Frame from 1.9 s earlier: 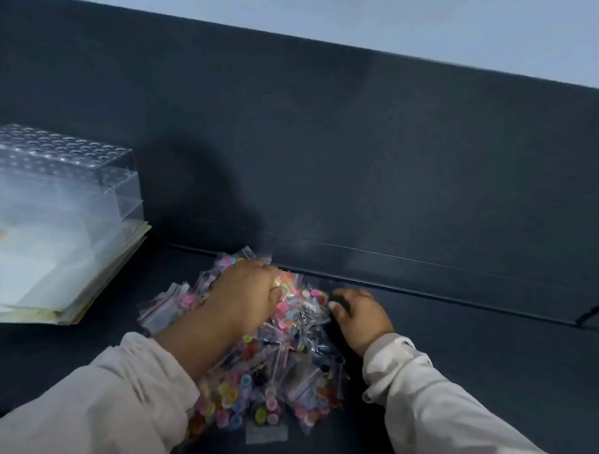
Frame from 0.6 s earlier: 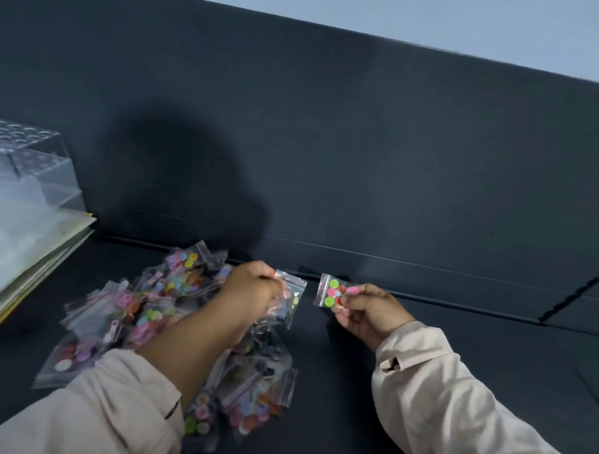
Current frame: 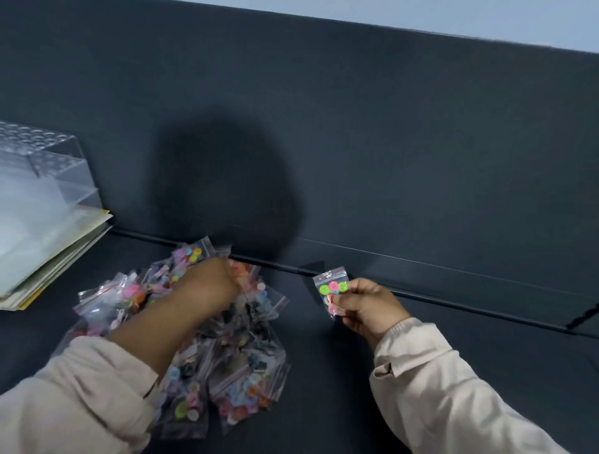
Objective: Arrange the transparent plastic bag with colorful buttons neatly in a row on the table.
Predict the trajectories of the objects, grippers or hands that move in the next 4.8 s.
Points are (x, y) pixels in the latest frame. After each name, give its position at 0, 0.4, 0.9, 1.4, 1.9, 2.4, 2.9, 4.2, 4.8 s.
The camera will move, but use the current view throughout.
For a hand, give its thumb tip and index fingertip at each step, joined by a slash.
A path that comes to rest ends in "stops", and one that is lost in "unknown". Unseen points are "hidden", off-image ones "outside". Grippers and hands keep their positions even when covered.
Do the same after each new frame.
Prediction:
bag of green, pink and red buttons: (332, 291) (322, 280) (327, 284) (362, 300) (374, 309) (373, 308) (370, 302) stops
bag of orange, pink and blue buttons: (243, 274) (242, 271) (240, 267) (302, 259) (338, 304) (337, 297) stops
bag of red and pink buttons with one lime button: hidden hidden hidden hidden (244, 269) (244, 269) (244, 269) (237, 267) (245, 252)
left hand: (228, 287)/(229, 291) (242, 252)/(247, 247) (237, 258)/(238, 256) (293, 255)/(297, 245) (339, 301)/(330, 273) (355, 332)/(350, 292) (355, 338)/(346, 289) (237, 277)/(228, 281) (237, 279)/(227, 277)
right hand: (330, 302)/(335, 293) (315, 288)/(320, 280) (317, 293)/(323, 284) (351, 308)/(355, 292) (384, 312)/(395, 284) (363, 353)/(363, 332) (358, 342)/(365, 318) (249, 266)/(256, 263) (261, 262)/(262, 263)

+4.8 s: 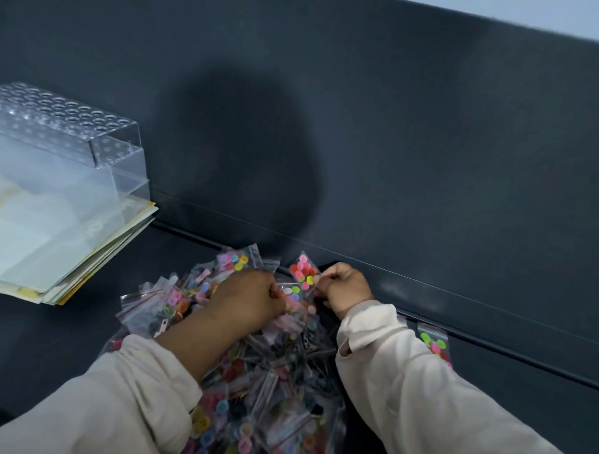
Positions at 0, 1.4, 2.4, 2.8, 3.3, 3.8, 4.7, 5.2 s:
bag of pink, green and orange buttons: (291, 297) (473, 359) (492, 377) (485, 365) (486, 365) (484, 366) (478, 363) (469, 363)
bag of red and pink buttons with one lime button: (304, 271) (557, 407) (556, 403) (537, 386) (525, 381) (522, 381) (525, 374) (513, 377)
left hand: (289, 299)/(276, 293) (473, 359)/(476, 351) (524, 428)/(519, 382) (526, 434)/(508, 369) (542, 450)/(501, 365) (537, 450)/(503, 368) (488, 408)/(441, 358) (496, 415)/(447, 364)
right hand: (314, 281)/(318, 284) (552, 393)/(560, 388) (575, 447)/(532, 387) (568, 444)/(513, 373) (554, 437)/(506, 369) (555, 438)/(503, 368) (525, 428)/(470, 358) (550, 437)/(500, 365)

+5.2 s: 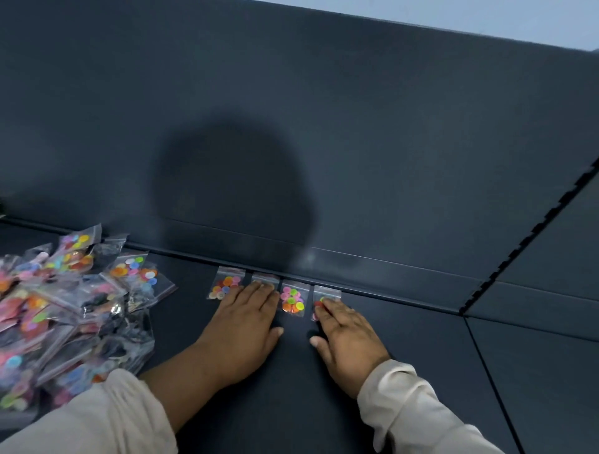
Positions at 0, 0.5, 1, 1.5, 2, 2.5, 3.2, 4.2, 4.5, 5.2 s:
bag of yellow, blue and purple buttons: (80, 240) (80, 240) (80, 240) (87, 240) (73, 214) (191, 246) (357, 314) stops
bag of white, orange and green buttons: (126, 266) (126, 266) (126, 266) (121, 267) (120, 252) (235, 273) (397, 328) (392, 322) stops
left hand: (282, 329)/(270, 302) (232, 297)/(227, 265) (56, 255)/(55, 231) (67, 231)/(74, 220) (65, 221)/(56, 219) (177, 250)/(175, 245) (354, 313)/(360, 304) (374, 354)/(378, 314) (374, 352)/(375, 312) (352, 325)/(356, 284)
right hand: (318, 337)/(315, 295) (266, 302)/(274, 276) (131, 270)/(148, 249) (120, 258)/(131, 256) (117, 249)/(124, 245) (235, 277)/(236, 267) (403, 336)/(412, 328) (395, 358)/(386, 339) (393, 354)/(384, 335) (386, 328)/(377, 308)

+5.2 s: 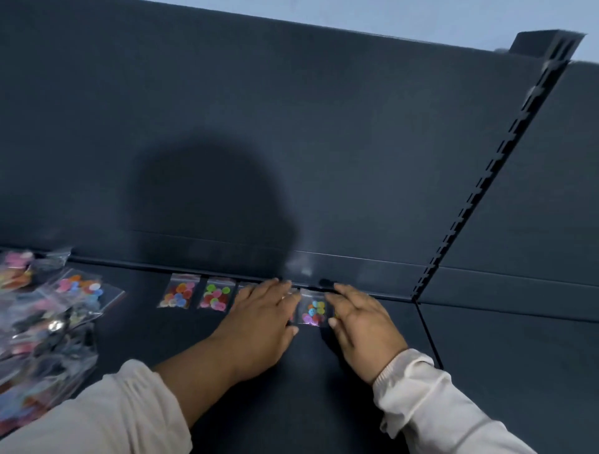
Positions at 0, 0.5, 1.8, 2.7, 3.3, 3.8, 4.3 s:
bag of orange, blue, pink and green buttons: (78, 286) (78, 286) (85, 287) (84, 256) (164, 281) (344, 313) (378, 324)
bag of mostly pink buttons: (17, 259) (17, 259) (27, 263) (16, 235) (132, 269) (237, 283) (284, 285)
left hand: (300, 319)/(304, 280) (146, 286)/(146, 242) outside/(13, 240) (6, 236)/(4, 228) (126, 271)/(130, 261) (239, 289)/(240, 281) (289, 300)/(292, 283)
right hand: (333, 320)/(327, 302) (205, 301)/(210, 275) (54, 279)/(80, 267) (49, 260)/(60, 240) (145, 273)/(150, 257) (344, 319)/(350, 314) (394, 330)/(398, 307)

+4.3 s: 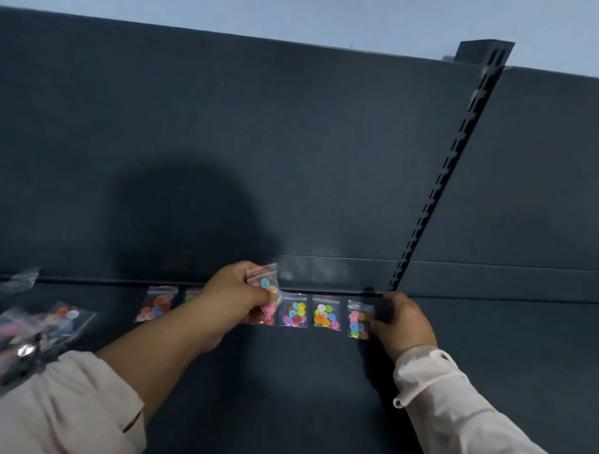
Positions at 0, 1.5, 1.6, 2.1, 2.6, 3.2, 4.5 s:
bag of orange, blue, pink and green buttons: (360, 320) hidden hidden (365, 316) (363, 314) (360, 312) (348, 317)
bag of mostly pink buttons: (265, 288) (377, 306) (385, 307) (393, 321) (389, 315) (390, 313) (370, 319)
left hand: (270, 302)/(272, 286) (375, 287)/(375, 292) (374, 288)/(378, 291) (364, 347)/(376, 316) (370, 353)/(374, 315) (371, 352)/(376, 311) outside
right hand: (374, 324)/(377, 302) (381, 326)/(386, 315) (386, 327)/(394, 319) (404, 326)/(411, 324) (396, 344)/(378, 314) (390, 336)/(380, 315) (61, 340)/(72, 301)

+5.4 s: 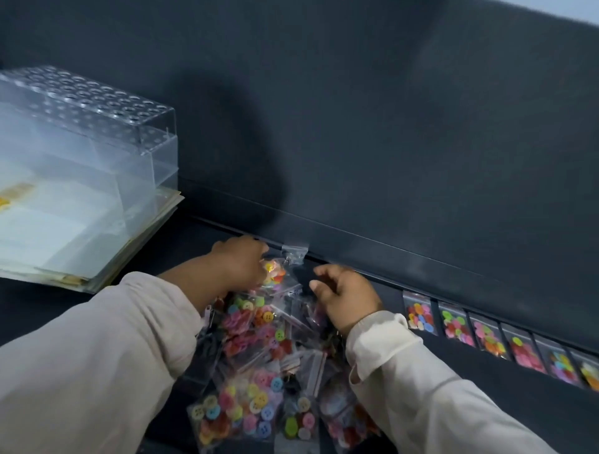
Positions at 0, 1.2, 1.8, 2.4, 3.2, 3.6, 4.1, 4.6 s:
bag of yellow, purple and pink buttons: hidden (310, 264) (429, 352) (445, 370) (445, 377) stops
bag of red, yellow and blue buttons: (273, 274) (267, 265) (365, 291) (411, 322) (431, 346) (470, 372) (477, 386) (484, 380)
bag of blue, yellow and pink buttons: hidden (266, 242) (361, 274) (406, 304) (430, 326) (448, 355) (440, 351) (440, 352)
left hand: (263, 269)/(264, 268) (263, 236)/(266, 237) (359, 268)/(361, 271) (405, 295)/(413, 300) (436, 318)/(433, 320) (462, 332)/(464, 337) (448, 326)/(448, 331) (446, 326)/(447, 332)
right hand: (312, 279)/(313, 268) (315, 259)/(319, 267) (430, 341)/(439, 348) (462, 412)/(421, 357) (467, 353)/(459, 359) (475, 366)/(499, 368) (505, 400)/(476, 382) (489, 445)/(468, 359)

